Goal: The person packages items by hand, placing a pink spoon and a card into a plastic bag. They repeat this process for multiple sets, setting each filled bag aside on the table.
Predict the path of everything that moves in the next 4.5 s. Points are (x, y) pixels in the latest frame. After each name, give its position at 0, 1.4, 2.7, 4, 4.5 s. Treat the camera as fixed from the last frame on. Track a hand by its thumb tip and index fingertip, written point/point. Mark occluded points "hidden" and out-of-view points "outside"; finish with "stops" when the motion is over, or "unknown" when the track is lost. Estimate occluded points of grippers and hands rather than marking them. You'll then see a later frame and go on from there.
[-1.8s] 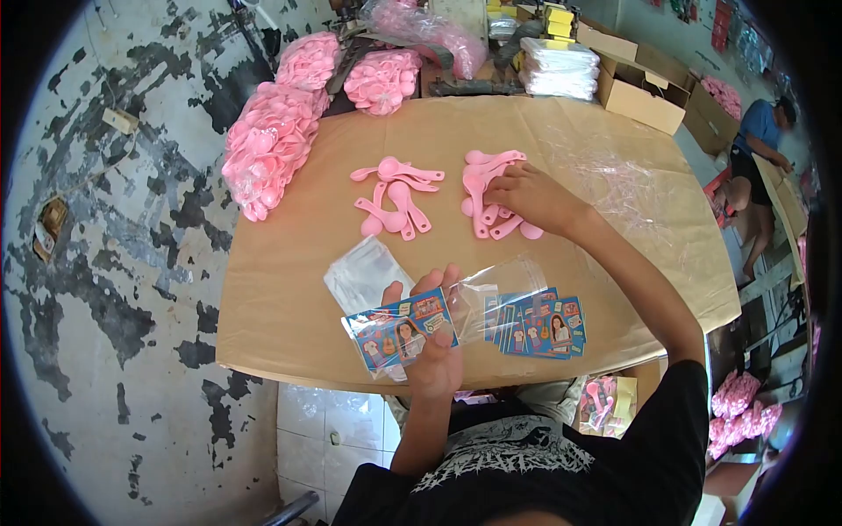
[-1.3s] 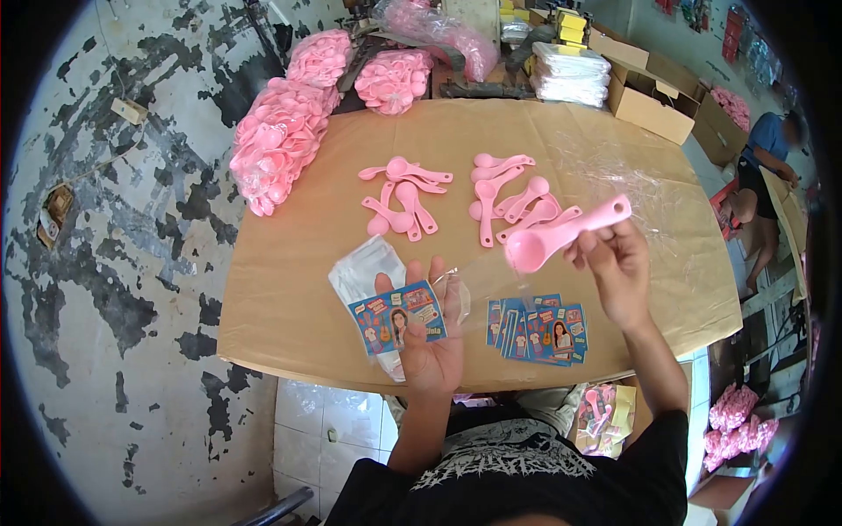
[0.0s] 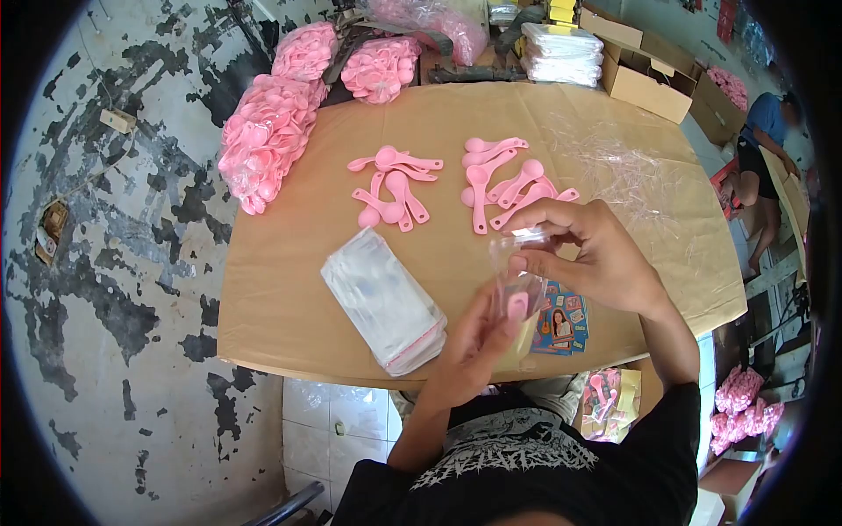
blue picture card with yellow back: (525, 331) (526, 339) (509, 308) hidden hidden
pink plastic spoon: (518, 305) (519, 311) (498, 270) hidden hidden
left hand: (518, 314)/(520, 268) (501, 279)/(509, 254) (467, 284)/(474, 265) (390, 340)/(382, 319) (397, 340)/(389, 320)
right hand: (522, 267)/(508, 235) (547, 197)/(543, 194) (518, 258)/(499, 251) (480, 281)/(477, 271) (430, 291)/(438, 289)

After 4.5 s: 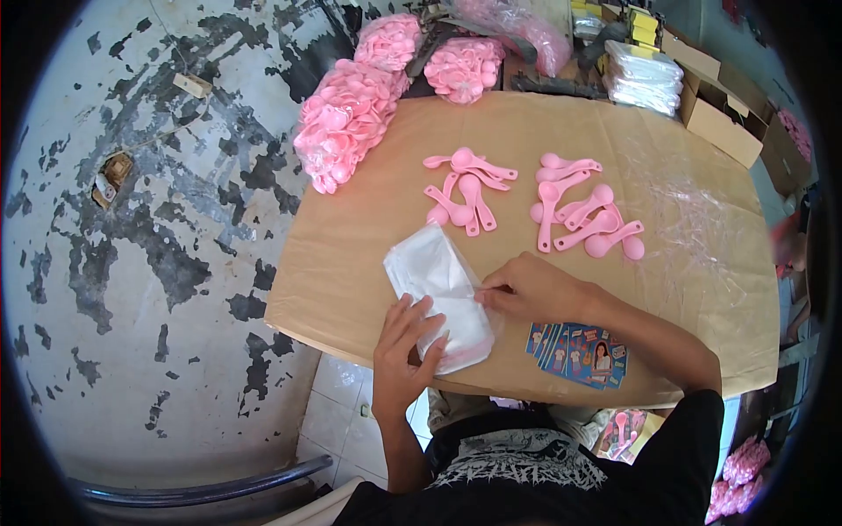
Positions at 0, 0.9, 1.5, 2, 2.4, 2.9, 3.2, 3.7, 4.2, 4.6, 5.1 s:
clear plastic bag: (441, 295) (507, 311) (490, 295) (448, 289) (457, 285) (508, 302) (523, 309) (460, 312) (466, 318) (441, 300) (526, 286)
blue picture card with yellow back: (595, 355) (590, 320) (547, 296) (541, 305) (553, 306) (538, 306) (526, 310) (432, 332) (431, 343) (406, 324) (503, 286)
pink plastic spoon: (449, 206) (449, 206) (449, 206) (449, 206) (449, 206) (449, 206) (449, 206) (449, 206) (444, 202) (518, 203) (509, 307)
left hand: (443, 341)/(440, 320) (506, 304)/(502, 275) (497, 301)/(489, 265) (490, 298)/(489, 262) (506, 305)/(523, 277) (473, 297)/(485, 255) (504, 307)/(500, 263) (482, 324)/(443, 290) (483, 342)/(439, 290) (437, 313)/(395, 273) (471, 329)/(476, 259)
right hand: (485, 300)/(492, 299) (600, 329)/(600, 316) (561, 314)/(550, 300) (555, 322)/(547, 316) (555, 313)/(547, 313) (551, 313)/(545, 312) (546, 311)/(555, 316) (535, 273)/(532, 283) (447, 199)/(434, 195) (532, 209)/(530, 210) (591, 277)/(586, 257)

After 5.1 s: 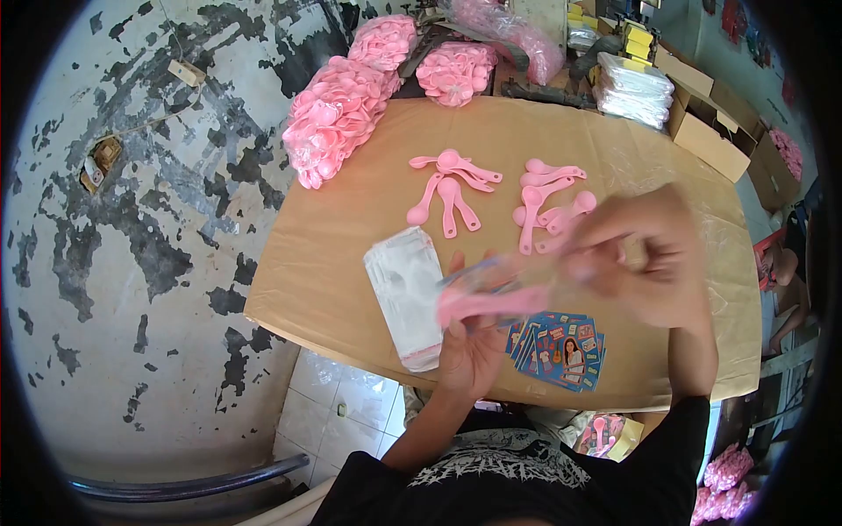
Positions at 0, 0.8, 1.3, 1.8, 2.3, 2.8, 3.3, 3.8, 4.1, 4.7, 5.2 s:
clear plastic bag: (507, 283) (531, 319) (532, 330) (526, 311) (525, 311) (538, 320) (544, 325) (639, 388) hidden hidden hidden
blue picture card with yellow back: (484, 283) (537, 348) (526, 368) (534, 338) (532, 327) (540, 329) (545, 337) (642, 396) hidden hidden hidden
pink plastic spoon: (489, 304) (510, 323) (511, 315) (513, 307) (502, 289) (515, 294) (518, 287) (618, 375) hidden hidden hidden
clear plastic bag: hidden hidden hidden hidden hidden hidden hidden (442, 294) (442, 294) (423, 298) (497, 326)
left hand: (451, 324)/(458, 257) (491, 289)/(503, 270) (517, 297)/(517, 270) (499, 268)/(518, 252) (484, 265)/(504, 255) (507, 291)/(522, 278) (525, 313)/(515, 300) (459, 323)/(456, 290) (418, 333)/(419, 310) (423, 343)/(425, 319) (491, 326)/(500, 302)
right hand: (572, 273)/(567, 253) (542, 268)/(530, 245) (541, 273)/(535, 257) (677, 163)/(661, 147) (536, 281)/(520, 269) (573, 279)/(557, 278) (586, 265)/(575, 270) (642, 370)/(632, 360) (605, 325)/(600, 313) (457, 313)/(476, 311) (540, 361)/(536, 343)

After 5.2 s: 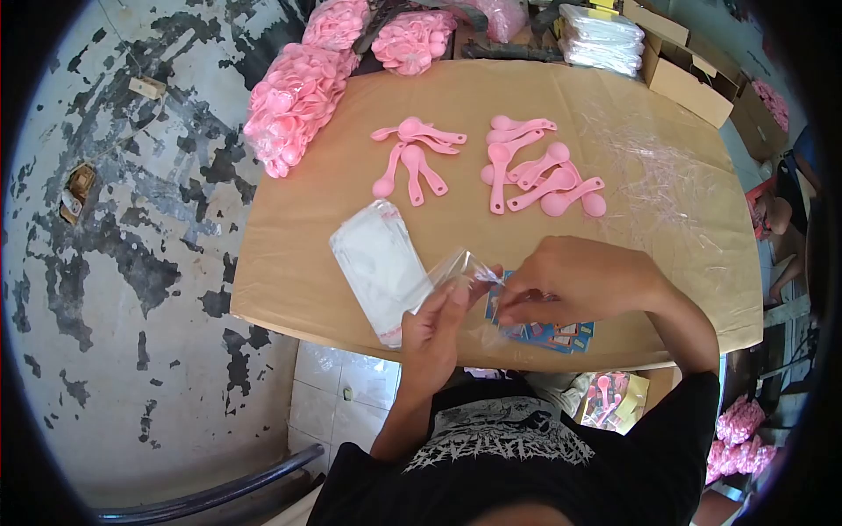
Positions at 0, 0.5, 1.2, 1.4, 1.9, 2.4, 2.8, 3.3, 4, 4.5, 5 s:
clear plastic bag: (458, 292) (468, 253) (522, 257) (508, 267) (470, 289) (483, 275) (455, 278) (454, 279) (573, 271) (514, 296) (524, 302)
blue picture card with yellow back: (553, 322) (560, 248) (524, 263) (513, 272) (447, 300) (447, 288) (427, 289) (426, 290) (556, 264) (530, 339) (516, 342)
pink plastic spoon: (571, 196) (571, 196) (571, 196) (571, 196) (571, 196) (568, 202) (597, 248) (623, 204) (575, 258) (540, 298) (529, 305)
left hand: (459, 292)/(470, 266) (471, 253)/(470, 235) (543, 280)/(533, 236) (444, 264)/(458, 219) (513, 306)/(485, 266) (502, 299)/(474, 248) (477, 294)/(451, 243) (475, 296)/(447, 245) (485, 311)/(476, 223) (511, 295)/(531, 271) (506, 277)/(510, 256)
right hand: (516, 326)/(512, 307) (563, 259)/(562, 251) (546, 276)/(532, 268) (534, 278)/(523, 274) (594, 201)/(577, 180) (608, 211)/(595, 192) (627, 203)/(618, 185) (642, 227)/(643, 214) (654, 228)/(658, 207) (534, 250)/(523, 215) (524, 260)/(518, 239)

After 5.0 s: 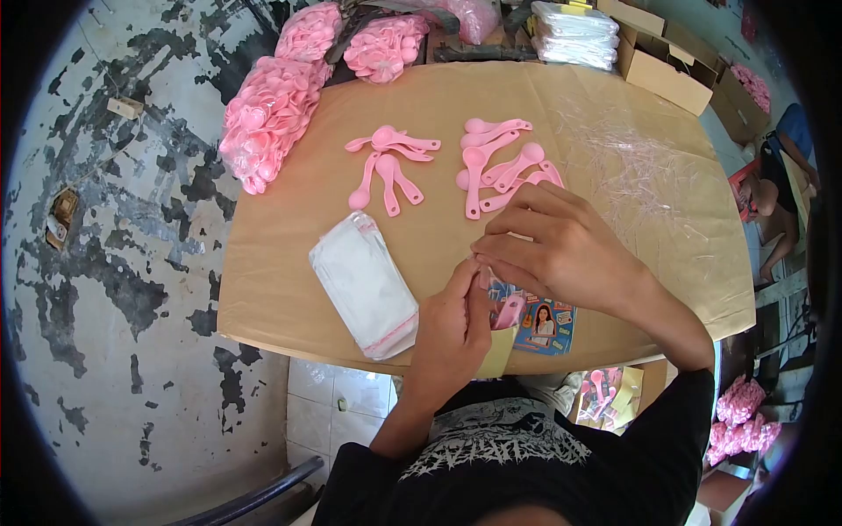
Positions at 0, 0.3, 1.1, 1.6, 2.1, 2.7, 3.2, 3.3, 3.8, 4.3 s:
clear plastic bag: (500, 313) (497, 308) (502, 283) (518, 279) (518, 299) (547, 320) hidden hidden hidden hidden
blue picture card with yellow back: (497, 351) (493, 351) (506, 321) (523, 313) (517, 311) (549, 332) hidden hidden hidden hidden
pink plastic spoon: (509, 312) (509, 313) (517, 265) (526, 268) (525, 267) (552, 283) hidden hidden hidden hidden
clear plastic bag: hidden hidden hidden hidden (368, 285) (368, 285) (368, 285) (368, 285) (364, 280) (445, 267)
left hand: (484, 285)/(487, 263) (485, 286)/(492, 259) (467, 255)/(488, 245) (492, 266)/(506, 246) (483, 275)/(500, 271) (508, 309)/(491, 283) (372, 331)/(365, 308) (375, 331)/(366, 309) (368, 334)/(373, 319) (447, 304)/(470, 275)
right hand: (501, 267)/(492, 247) (522, 233)/(526, 221) (522, 268)/(517, 249) (535, 257)/(521, 249) (559, 265)/(539, 267) (560, 300)/(543, 279) (502, 265)/(497, 258) (435, 279)/(444, 264) (407, 265)/(417, 268) (523, 307)/(521, 291)

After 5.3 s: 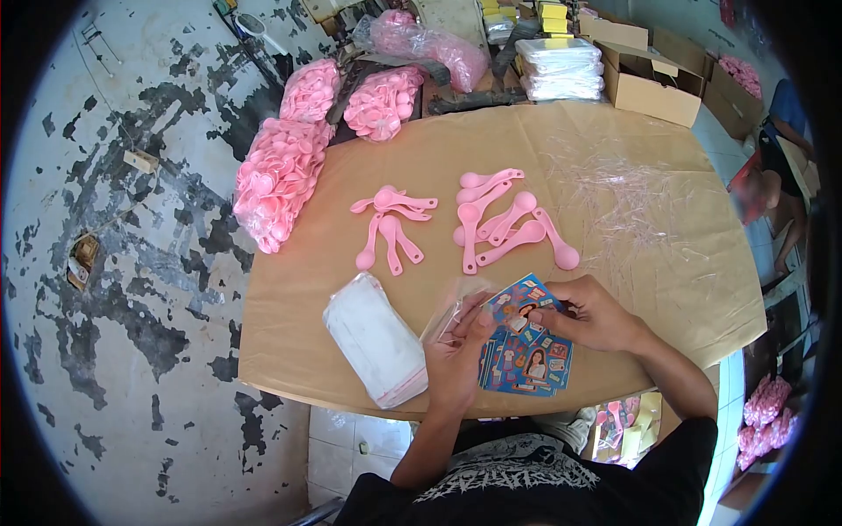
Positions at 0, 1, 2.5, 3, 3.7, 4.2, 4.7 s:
clear plastic bag: (458, 313) (477, 338) (447, 313) (469, 380) (440, 344) (440, 341) (393, 341)
blue picture card with yellow back: (522, 306) (496, 344) (501, 310) (463, 376) (422, 355) (421, 348) (431, 314)
pink plastic spoon: (556, 241) (556, 241) (556, 241) (556, 241) (564, 209) (575, 313) (563, 302)
left hand: (484, 312)/(485, 291) (475, 339)/(469, 285) (415, 329)/(414, 318) (529, 370)/(484, 299) (471, 351)/(435, 318) (455, 346)/(427, 311) (451, 366)/(463, 300)
right hand: (534, 316)/(524, 309) (515, 332)/(515, 332) (511, 309)/(515, 303) (497, 360)/(510, 349) (565, 217)/(570, 214) (586, 309)/(585, 301) (561, 284)/(570, 263)

